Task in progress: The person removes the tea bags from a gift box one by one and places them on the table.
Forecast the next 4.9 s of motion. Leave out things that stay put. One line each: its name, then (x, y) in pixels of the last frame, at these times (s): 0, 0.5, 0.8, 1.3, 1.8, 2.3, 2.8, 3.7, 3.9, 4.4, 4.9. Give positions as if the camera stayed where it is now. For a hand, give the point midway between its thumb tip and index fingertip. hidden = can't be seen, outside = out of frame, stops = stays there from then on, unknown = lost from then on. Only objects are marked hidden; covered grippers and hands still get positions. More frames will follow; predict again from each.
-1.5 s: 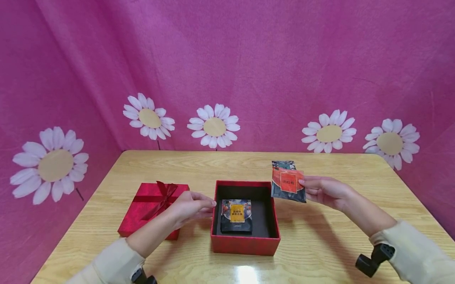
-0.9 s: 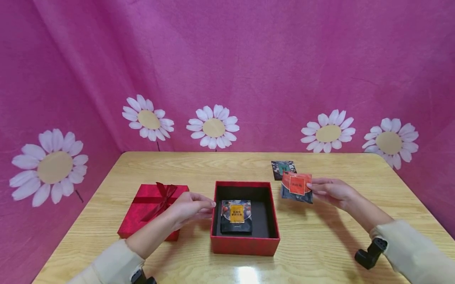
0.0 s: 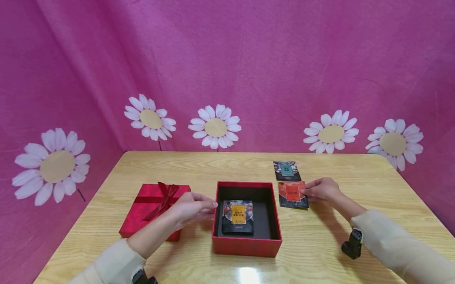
right hand: (303, 189) (303, 189) (304, 189) (303, 179) (292, 175) (282, 178) (269, 180) (245, 198) (244, 200) (242, 201) (237, 200)

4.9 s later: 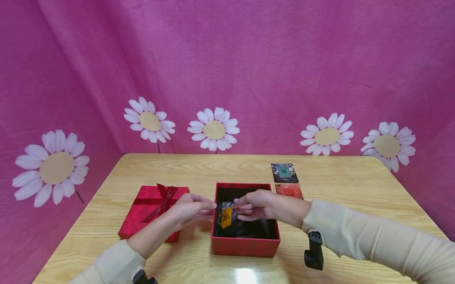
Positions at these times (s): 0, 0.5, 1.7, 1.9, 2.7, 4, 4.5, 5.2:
yellow-label tea bag: (227, 217) (224, 215) (237, 206) (240, 205) (259, 197) (299, 197) (300, 221) (300, 226)
right hand: (236, 200) (231, 209) (246, 198) (249, 198) (266, 190) (303, 194) (306, 215) (309, 221)

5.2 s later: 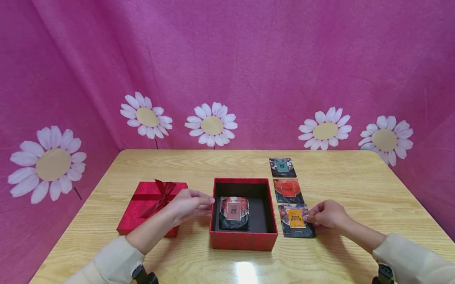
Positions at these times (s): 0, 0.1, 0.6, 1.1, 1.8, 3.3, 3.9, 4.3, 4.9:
pink-label tea bag: (234, 213) (234, 213) (234, 213) (234, 213) (234, 213) (228, 207) (224, 202) (228, 200) (240, 196)
right hand: (306, 216) (307, 216) (304, 202) (282, 187) (254, 185) (237, 196) (228, 197) (236, 193) (251, 187)

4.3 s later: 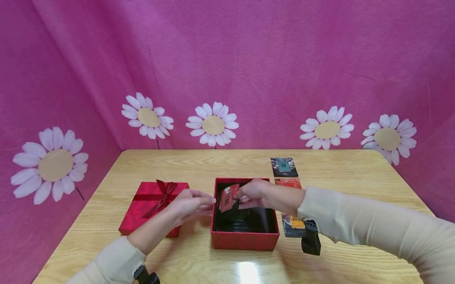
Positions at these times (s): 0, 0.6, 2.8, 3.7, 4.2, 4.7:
pink-label tea bag: (229, 200) (242, 196) (311, 163) (310, 165) stops
right hand: (237, 193) (252, 187) (323, 160) (323, 162) (316, 155) (298, 154)

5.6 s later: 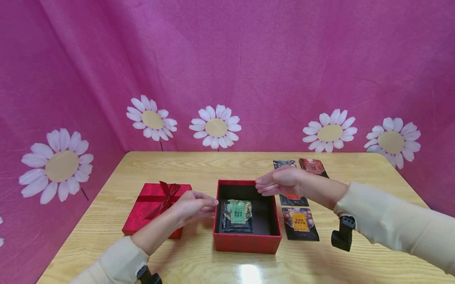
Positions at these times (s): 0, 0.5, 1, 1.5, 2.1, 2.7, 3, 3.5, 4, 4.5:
green-label tea bag: (237, 215) (237, 215) (238, 214) (232, 213) (228, 205) (238, 203) (243, 202) (253, 196) (270, 185) (290, 179)
right hand: (258, 180) (243, 197) (246, 201) (241, 202) (238, 202) (249, 196) (254, 193) (264, 186) (281, 177) (299, 174)

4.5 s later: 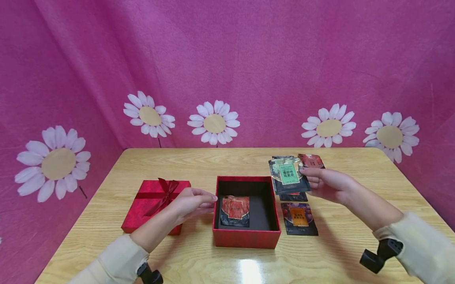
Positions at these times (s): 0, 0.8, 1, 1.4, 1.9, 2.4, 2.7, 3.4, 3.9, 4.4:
green-label tea bag: (289, 175) hidden hidden hidden (323, 188) stops

